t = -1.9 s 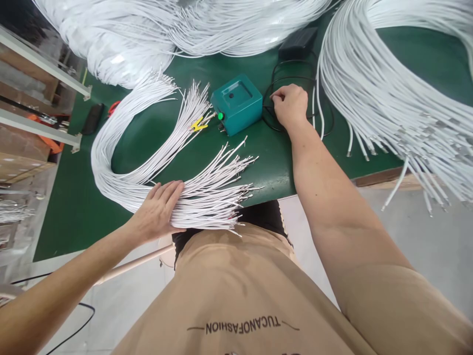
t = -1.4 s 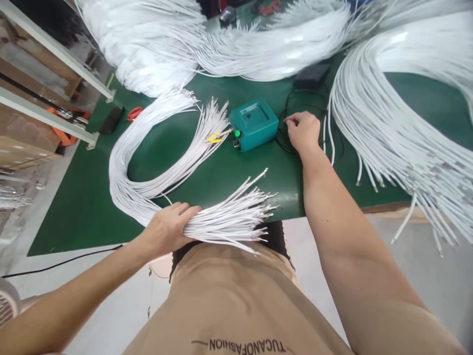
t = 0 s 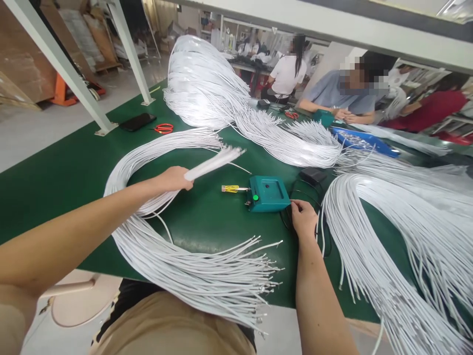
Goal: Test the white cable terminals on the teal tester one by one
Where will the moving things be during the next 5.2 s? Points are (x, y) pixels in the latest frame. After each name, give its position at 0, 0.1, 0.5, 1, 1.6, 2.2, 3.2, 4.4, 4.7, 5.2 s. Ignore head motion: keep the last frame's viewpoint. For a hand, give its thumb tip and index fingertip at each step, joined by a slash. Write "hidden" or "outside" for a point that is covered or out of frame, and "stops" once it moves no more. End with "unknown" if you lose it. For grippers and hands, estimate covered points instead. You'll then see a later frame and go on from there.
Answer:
bundle of white cables: (166, 192) (162, 185) (144, 173) (195, 219) (201, 204) (201, 208) (198, 210) (198, 211) stops
left hand: (189, 187)/(189, 186) (188, 173)/(190, 168) (160, 105)/(194, 103) (225, 188)/(224, 185) (227, 189)/(222, 186) (225, 190)/(221, 189) (223, 191)/(221, 185) (222, 191)/(224, 182) (222, 190)/(221, 182) (219, 192)/(220, 183)
right hand: (294, 203)/(289, 202) (295, 203)/(289, 202) (300, 199)/(294, 197) (225, 178)/(223, 182) (224, 178)/(226, 184) (223, 180)/(224, 184) (229, 176)/(225, 184) (226, 184)/(225, 191) (238, 188)/(235, 190) (241, 187)/(236, 190)

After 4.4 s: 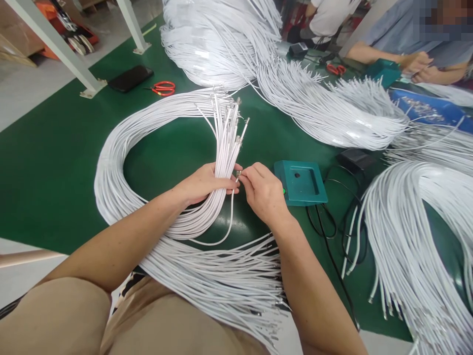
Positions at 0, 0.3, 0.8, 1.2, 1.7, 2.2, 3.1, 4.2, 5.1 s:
single white cable: (231, 217) (232, 214) (230, 212) (231, 212) (229, 211) (238, 206) (248, 226) stops
left hand: (238, 184)/(241, 170) (238, 182)/(237, 169) (234, 182)/(235, 169) (236, 183)/(237, 171) (235, 178)/(234, 163) (239, 180)/(238, 168) (245, 184)/(240, 178) (250, 191)/(245, 189) (244, 185)/(238, 177)
right hand: (244, 174)/(242, 183) (258, 178)/(254, 180) (263, 176)/(255, 180) (265, 171)/(264, 165) (238, 190)/(231, 191) (225, 234)/(227, 248) (242, 173)/(245, 179) (256, 161)/(248, 179) (251, 169)/(244, 171)

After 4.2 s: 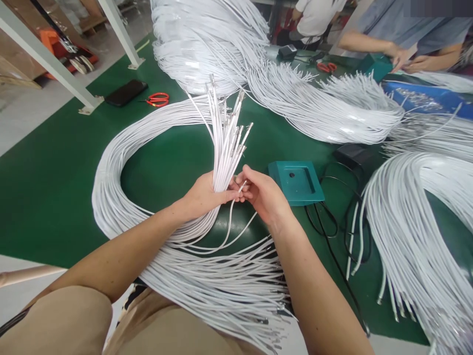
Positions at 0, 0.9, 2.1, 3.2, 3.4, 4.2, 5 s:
bundle of white cables: (205, 221) (200, 218) (203, 215) (199, 213) (198, 216) (208, 216) (203, 218)
single white cable: (230, 219) (225, 215) (225, 219) (222, 215) (222, 218) (245, 241) (245, 241)
single white cable: hidden hidden hidden hidden hidden (230, 200) (226, 212)
left hand: (242, 194)/(238, 192) (236, 188)/(230, 181) (230, 186)/(232, 172) (227, 181)/(227, 166) (230, 182)/(230, 165) (239, 189)/(236, 187) (238, 189)/(230, 186)
right hand: (245, 164)/(239, 182) (241, 172)/(236, 175) (251, 180)/(247, 170) (251, 175)/(246, 167) (217, 216)/(216, 221) (240, 172)/(245, 180) (239, 172)/(244, 174)

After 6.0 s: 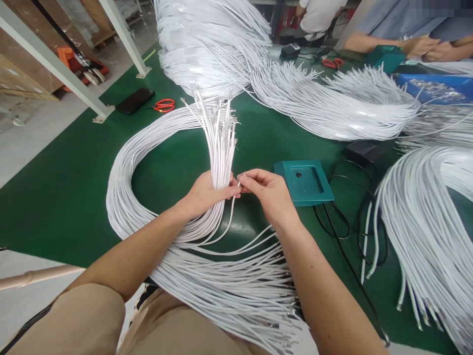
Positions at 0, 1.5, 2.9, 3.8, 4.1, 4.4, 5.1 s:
left hand: (242, 190)/(235, 185) (241, 195)/(245, 182) (240, 193)/(244, 182) (236, 185)/(236, 174) stops
right hand: (239, 176)/(240, 179) (247, 184)/(250, 192) (240, 186)/(241, 186) (259, 179)/(254, 180) (263, 179)/(256, 184) (263, 178)/(256, 183) (247, 176)/(243, 177)

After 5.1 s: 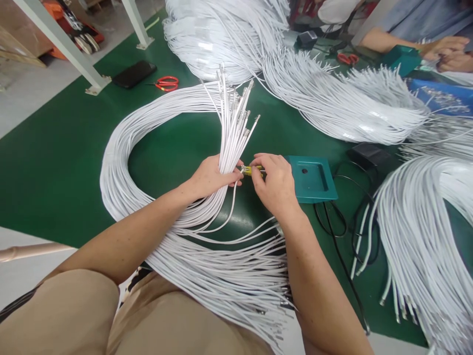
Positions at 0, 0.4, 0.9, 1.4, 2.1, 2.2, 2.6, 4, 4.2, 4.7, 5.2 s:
single white cable: (232, 207) (232, 206) (233, 205) (234, 206) (235, 200) (233, 233) (250, 234) hidden hidden hidden hidden
single white cable: hidden hidden hidden hidden hidden hidden (241, 177) (241, 215) stops
right hand: (254, 167)/(249, 168) (261, 171)/(257, 170) (270, 170)/(259, 173) (284, 162)/(286, 153) (226, 213)/(229, 217) (226, 226)/(234, 237) (254, 164)/(251, 164) (249, 168)/(249, 173) (249, 167)/(251, 174) (253, 163)/(244, 160) (251, 170)/(246, 170)

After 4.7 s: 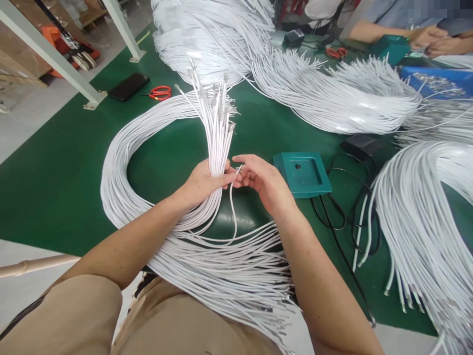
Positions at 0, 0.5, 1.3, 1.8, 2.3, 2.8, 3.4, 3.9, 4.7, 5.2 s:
single white cable: (234, 212) (235, 212) (235, 212) (236, 212) (237, 211) (238, 211) (239, 209) (240, 210) (242, 219) (253, 226)
left hand: (239, 175)/(232, 170) (240, 177)/(231, 173) (238, 177)/(229, 170) (237, 180)/(235, 166) (237, 181)/(239, 169) (235, 178)/(238, 164) (237, 175)/(234, 163) (240, 177)/(235, 166) (242, 188)/(237, 170) (246, 192)/(240, 182)
right hand: (244, 162)/(235, 161) (242, 170)/(238, 169) (238, 171)/(237, 175) (238, 172)/(238, 176) (243, 172)/(244, 180) (241, 169)/(239, 178) (260, 171)/(253, 174) (264, 165)/(261, 159) (291, 155)/(281, 161) (297, 219)/(282, 221)

